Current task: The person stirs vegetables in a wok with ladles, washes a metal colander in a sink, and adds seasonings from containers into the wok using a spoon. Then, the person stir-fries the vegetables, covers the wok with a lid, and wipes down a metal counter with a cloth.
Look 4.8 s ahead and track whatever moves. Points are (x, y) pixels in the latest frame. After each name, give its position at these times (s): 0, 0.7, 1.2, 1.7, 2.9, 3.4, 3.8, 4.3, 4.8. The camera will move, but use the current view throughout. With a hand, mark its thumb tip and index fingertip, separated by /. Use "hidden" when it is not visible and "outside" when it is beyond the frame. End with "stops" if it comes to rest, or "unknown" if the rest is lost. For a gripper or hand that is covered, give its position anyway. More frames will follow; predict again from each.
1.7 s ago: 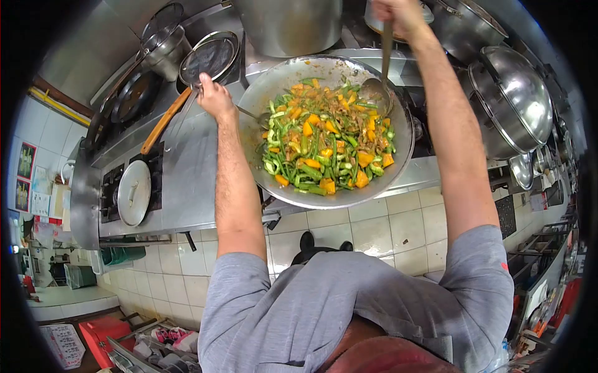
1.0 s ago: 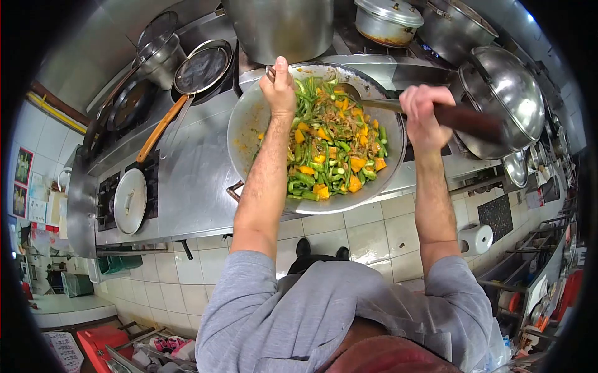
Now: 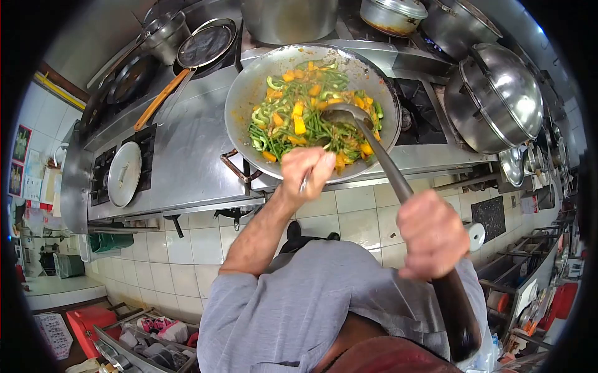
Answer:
long metal ladle with dark wooden handle: (394, 177) (339, 45) (398, 62) (409, 73) (389, 64) (399, 89) (338, 70) (369, 73) (445, 134)
metal serving spoon: (308, 173) (215, 103) (222, 83) (250, 68) (252, 63) (255, 57) (254, 62) (266, 58) (257, 90)
left hand: (330, 155)/(313, 172) (220, 79)/(227, 99) (211, 64)/(223, 73) (248, 55)/(256, 67) (236, 46)/(247, 54) (252, 29)/(251, 53) (256, 44)/(256, 60) (270, 40)/(273, 56) (246, 62)/(244, 98)
right hand: (401, 272)/(413, 259) (301, 57)/(304, 38) (438, 19)/(441, 31) (445, 54)/(443, 62) (429, 56)/(428, 59) (448, 138)/(451, 126) (316, 64)/(325, 65) (402, 69)/(400, 71) (507, 227)/(510, 198)

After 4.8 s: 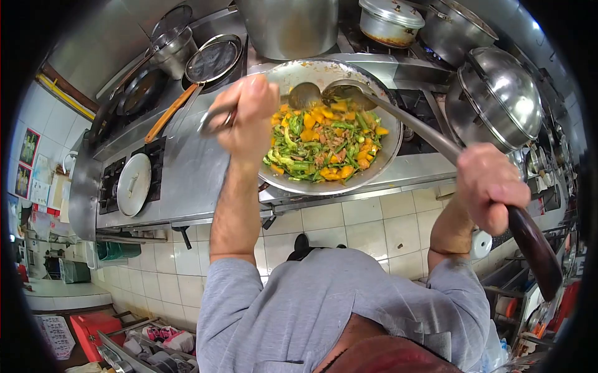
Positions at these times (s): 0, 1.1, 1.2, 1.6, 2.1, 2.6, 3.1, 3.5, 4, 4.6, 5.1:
long metal ladle with dark wooden handle: (432, 138) (436, 193) (411, 193) (408, 184) (416, 101) (348, 53) (357, 76) (348, 59) (352, 113) (341, 112) (365, 115)
metal serving spoon: (262, 106) (274, 175) (297, 177) (278, 174) (227, 152) (226, 113) (249, 102) (248, 104) (259, 127) (236, 155) (239, 141)
left hand: (252, 82)/(251, 113) (293, 169)/(286, 186) (317, 170)/(301, 184) (290, 155)/(282, 175) (218, 130)/(228, 148) (219, 93)/(226, 110) (249, 85)/(253, 101) (249, 81)/(254, 97) (263, 113)/(264, 128) (225, 146)/(234, 162) (227, 139)/(230, 149)
right hand: (498, 221)/(498, 193) (503, 262)/(505, 244) (448, 241)/(452, 233) (464, 220)/(458, 216) (494, 109)/(478, 112) (357, 27)/(359, 33) (379, 73)/(381, 81) (351, 59)/(356, 62) (366, 150)/(359, 133) (359, 142)/(350, 110) (386, 159)/(381, 135)

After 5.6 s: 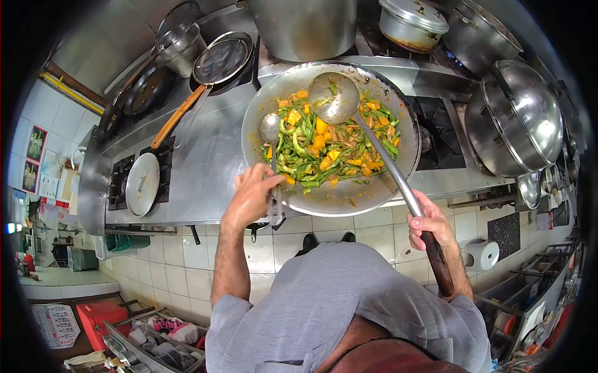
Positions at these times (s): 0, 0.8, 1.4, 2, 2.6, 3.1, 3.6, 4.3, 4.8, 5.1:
long metal ladle with dark wooden handle: (391, 166) (406, 182) (420, 184) (423, 156) (421, 149) (411, 144) (362, 139) (382, 130) (407, 125) (379, 141)
metal serving spoon: (274, 163) (299, 160) (299, 160) (299, 160) (293, 155) (301, 154) (232, 139) (230, 161) (263, 133) (251, 124)
small piece of green vegetable: hidden hidden (343, 114) (476, 309) hidden hidden hidden hidden hidden hidden
left hand: (271, 193)/(283, 179) (334, 124)/(328, 119) (338, 124)/(332, 120) (473, 284)/(438, 252) (335, 191)/(351, 185) (337, 175)/(347, 169) (184, 121)/(204, 134) (201, 158)/(223, 174) (235, 139)/(257, 152) (202, 117)/(229, 135)
right hand: (414, 222)/(406, 190) (429, 241)/(418, 206) (439, 233)/(428, 201) (442, 214)/(435, 184) (425, 182)/(426, 151) (430, 192)/(425, 157) (389, 163)/(375, 134) (429, 178)/(420, 151) (437, 172)/(433, 146) (425, 189)/(418, 163)

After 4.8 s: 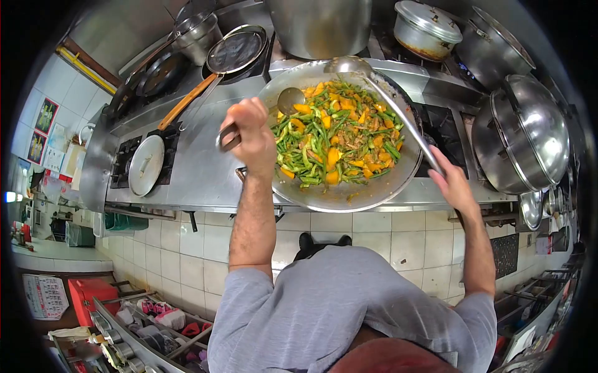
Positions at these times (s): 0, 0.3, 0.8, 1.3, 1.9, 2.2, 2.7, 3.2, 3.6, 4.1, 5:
long metal ladle with dark wooden handle: (409, 127) (379, 139) (400, 134) (407, 135) (343, 155) (228, 184) (218, 159) (229, 153) (219, 163) (220, 168) (220, 168)
metal serving spoon: (262, 117) (253, 110) (256, 128) (215, 156) (146, 187) (140, 205) (157, 171) (182, 160) (201, 164) (203, 171) (203, 171)
left hand: (231, 116)/(253, 133) (206, 97)/(230, 116) (214, 121)/(235, 143) (141, 194)/(179, 196) (102, 223)/(120, 219) (116, 229)/(126, 224) (135, 187)/(143, 178) (171, 187)/(174, 177) (205, 199)/(199, 185) (237, 200)/(231, 189) (274, 234)/(270, 239)
right hand: (435, 176)/(433, 149) (422, 192)/(416, 165) (416, 163)/(413, 140) (422, 193)/(427, 169) (314, 250)/(321, 244) (225, 237)/(228, 230) (211, 194)/(216, 187) (222, 185)/(226, 166) (216, 219)/(213, 202) (326, 260)/(330, 250) (555, 141)/(560, 134)

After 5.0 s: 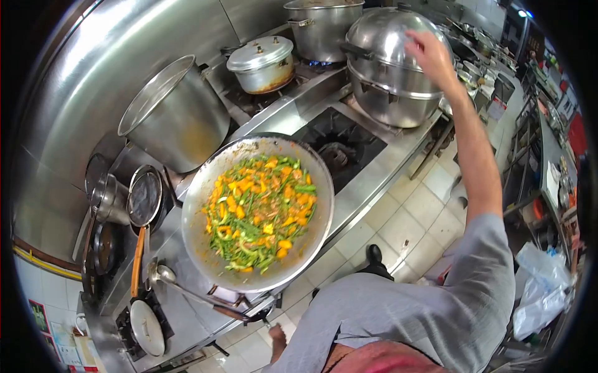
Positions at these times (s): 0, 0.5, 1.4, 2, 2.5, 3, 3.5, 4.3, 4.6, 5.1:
domed steel wok lid: (397, 39) (401, 43) (356, 30) (244, 224) (249, 222) (248, 224) (246, 236) (223, 259) stops
left hand: (281, 316)/(282, 322) (341, 306)/(343, 307) (329, 286)/(330, 290) (328, 351)/(330, 352) (333, 338)/(336, 338) (338, 338)/(341, 339) (331, 342)/(333, 344) (309, 348)/(311, 346) (316, 344)/(318, 341) (317, 344)/(319, 341)
right hand: (409, 44)/(409, 33) (397, 3)/(396, 4) outside (213, 197)/(202, 195) (222, 204)/(214, 204) (218, 196)/(212, 196) (219, 200)/(212, 198) (309, 322)/(306, 314) (286, 298)/(294, 286) (272, 283)/(280, 278)

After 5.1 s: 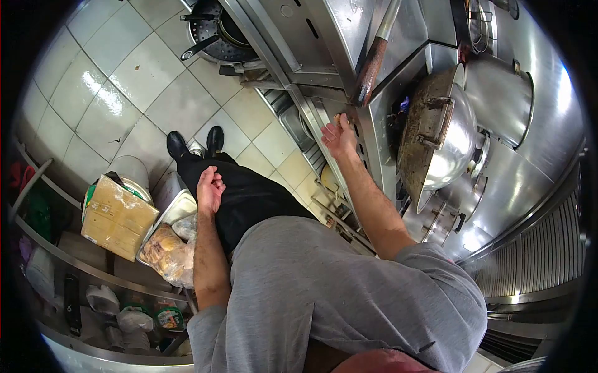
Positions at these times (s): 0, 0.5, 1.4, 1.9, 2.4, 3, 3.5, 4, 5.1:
left hand: (209, 168)/(214, 169) (209, 168)/(214, 169) (192, 170)/(194, 169) (111, 204)/(114, 203) unknown
right hand: (344, 114)/(336, 118) (343, 115)/(335, 120) (331, 121)/(320, 128) (220, 109)/(221, 91) (87, 33)/(96, 25) unknown

